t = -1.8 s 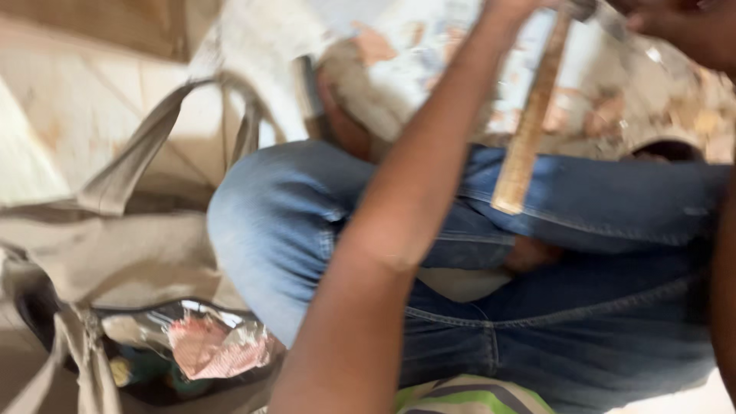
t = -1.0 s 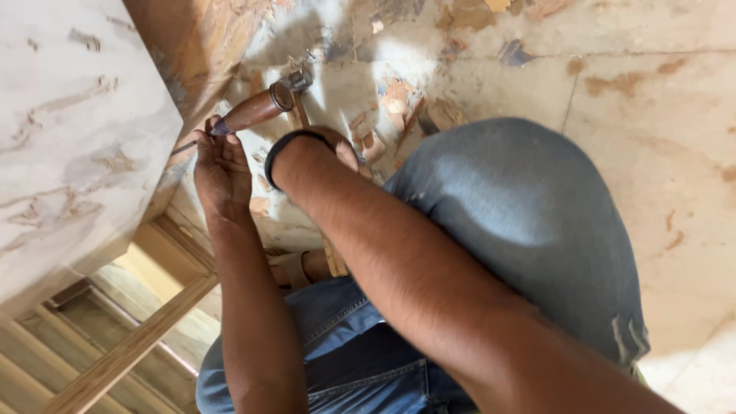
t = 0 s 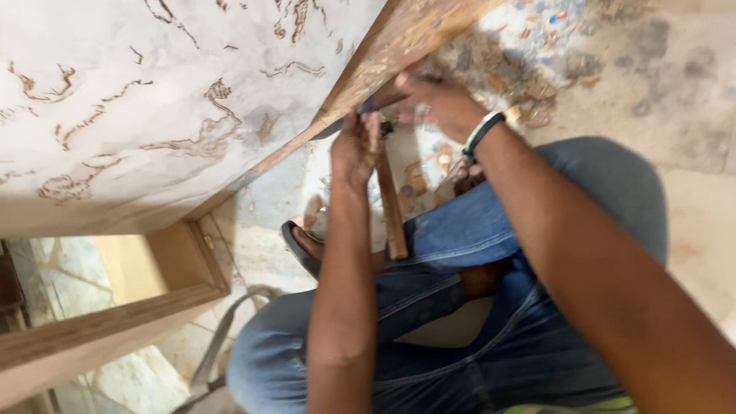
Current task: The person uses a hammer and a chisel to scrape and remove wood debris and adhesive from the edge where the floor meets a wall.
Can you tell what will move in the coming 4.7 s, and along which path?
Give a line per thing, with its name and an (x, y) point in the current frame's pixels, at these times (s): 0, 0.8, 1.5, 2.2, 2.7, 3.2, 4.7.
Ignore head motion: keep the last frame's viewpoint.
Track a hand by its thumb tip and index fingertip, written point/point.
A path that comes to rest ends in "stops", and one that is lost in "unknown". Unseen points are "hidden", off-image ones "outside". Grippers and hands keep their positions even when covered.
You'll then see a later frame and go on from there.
chisel with brown handle and purple collar: (370, 106) (430, 2) (387, 28) (383, 66) (410, 66) (387, 65) (371, 97)
left hand: (349, 110)/(363, 111) (352, 97)/(378, 93) (379, 58)/(390, 56) (395, 63)/(399, 64) (386, 182)/(385, 177) (399, 164)/(396, 155) (393, 164)/(383, 151)
right hand: (402, 90)/(400, 84) outside/(438, 0) (395, 13)/(402, 9) (423, 39)/(413, 62) (475, 30)/(447, 53) (454, 18)/(438, 28) (408, 58)/(398, 72)

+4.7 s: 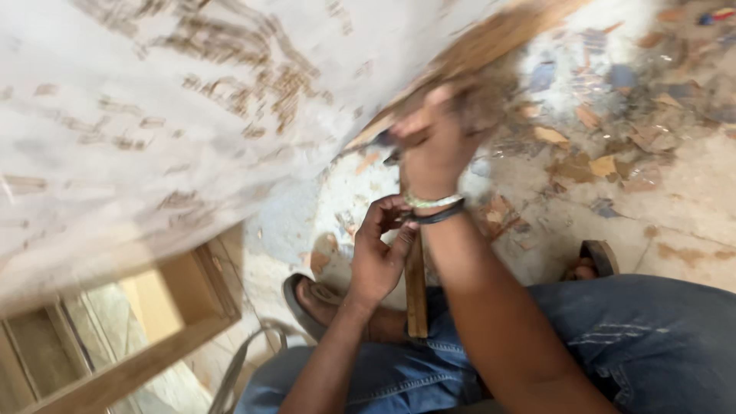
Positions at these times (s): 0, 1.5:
chisel with brown handle and purple collar: (393, 136) (449, 105)
left hand: (413, 222)/(403, 199) (419, 221)/(382, 171)
right hand: (458, 86)/(439, 102) (509, 48)/(474, 75)

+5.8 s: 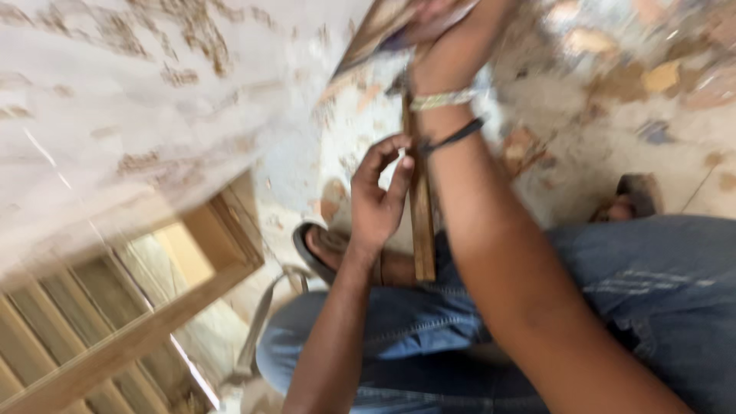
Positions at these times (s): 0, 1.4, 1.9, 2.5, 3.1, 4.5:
chisel with brown handle and purple collar: (403, 37) (393, 125) (459, 142) (522, 48) outside outside
left hand: (404, 166)/(403, 147) (362, 121)/(392, 120) (422, 125)/(428, 120) (316, 82)/(316, 67) (253, 133)/(264, 98) (519, 28)/outside
right hand: outside/(449, 14) (413, 98)/(403, 107) (538, 199)/(497, 123) (579, 92)/(579, 20) (654, 35)/outside outside

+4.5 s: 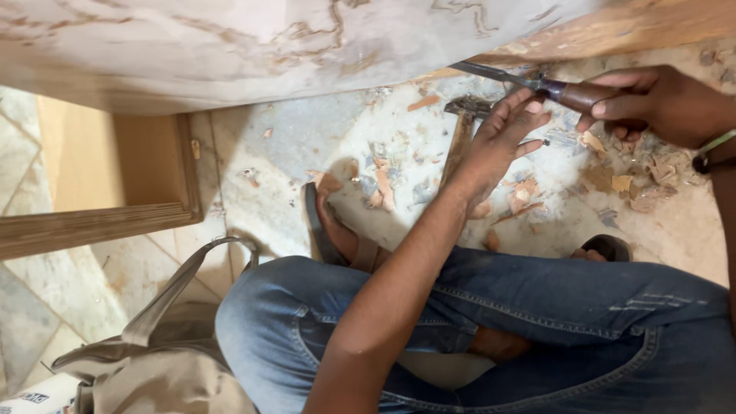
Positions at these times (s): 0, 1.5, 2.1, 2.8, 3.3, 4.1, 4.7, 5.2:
chisel with brown handle and purple collar: (552, 89) (541, 94) (532, 95) (538, 86) (541, 84) (535, 93) (561, 69) (563, 58)
left hand: (534, 109)/(529, 94) (515, 93)/(522, 94) (522, 85)/(526, 103) (530, 80)/(539, 87) (524, 84)/(529, 90) (546, 109)/(540, 96) (556, 104)/(538, 68) (562, 109)/(539, 67)
right hand: (593, 112)/(580, 94) (580, 108)/(572, 95) (557, 107)/(562, 98) (634, 48)/(610, 48) (732, 37)/(695, 40) (572, 126)/(585, 93) (586, 93)/(598, 68) (597, 76)/(617, 48)

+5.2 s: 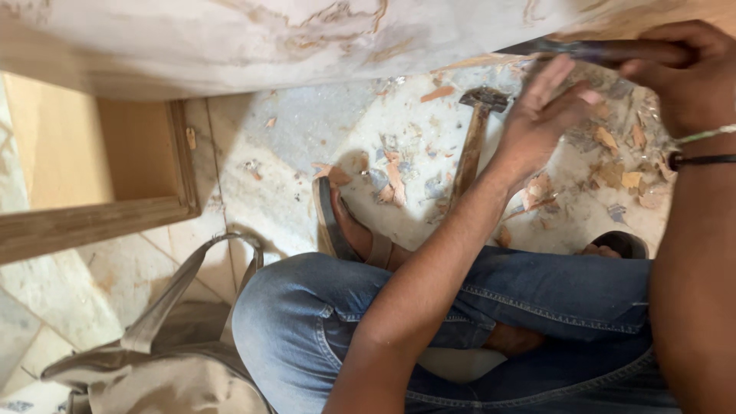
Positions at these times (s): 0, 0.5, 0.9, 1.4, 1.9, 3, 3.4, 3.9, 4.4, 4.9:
chisel with brown handle and purple collar: (589, 51) (538, 61) (525, 75) (561, 64) (544, 72) (528, 89) (531, 94) (528, 96) (521, 99) (540, 43)
left hand: (590, 103)/(563, 58) (589, 108)/(571, 81) (566, 94)/(544, 77) (577, 88)/(550, 59) (386, 80)/(419, 68) (335, 84)/(394, 31) (330, 86)/(381, 41) (336, 89)/(401, 38) (349, 80)/(403, 32) (338, 87)/(385, 54)
right hand: (624, 70)/(647, 42) (565, 72)/(576, 55) (566, 77)/(592, 65) (599, 74)/(630, 49) (607, 79)/(622, 59) (573, 96)/(582, 80) (567, 103)/(575, 90) (562, 105)/(571, 92) (555, 111)/(566, 94) (469, 60)/(470, 48)

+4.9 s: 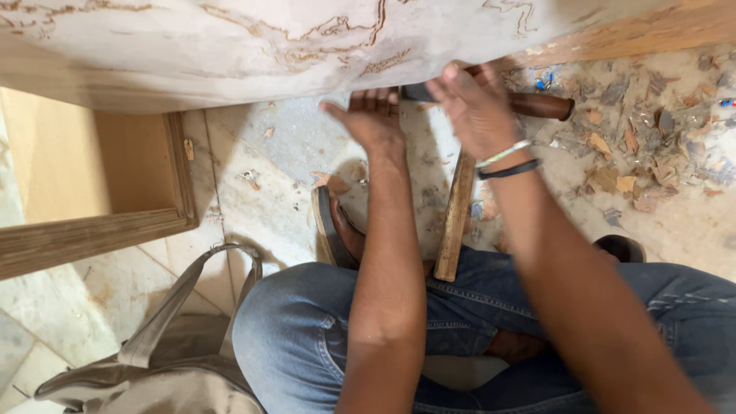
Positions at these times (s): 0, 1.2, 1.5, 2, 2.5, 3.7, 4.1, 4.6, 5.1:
left hand: (320, 106)/(363, 72) (291, 113)/(320, 75) (297, 114)/(324, 76) (317, 104)/(367, 62) (312, 108)/(362, 61) (331, 105)/(383, 58) (326, 107)/(376, 64) (298, 115)/(339, 78) (284, 106)/(318, 65)
right hand: (445, 76)/(445, 63) (440, 79)/(391, 61) (433, 77)/(405, 65) (455, 80)/(451, 87) (485, 64)/(477, 47) (530, 54)/(462, 40) (465, 72)/(436, 71) (423, 85)/(410, 89) (421, 82)/(392, 75)

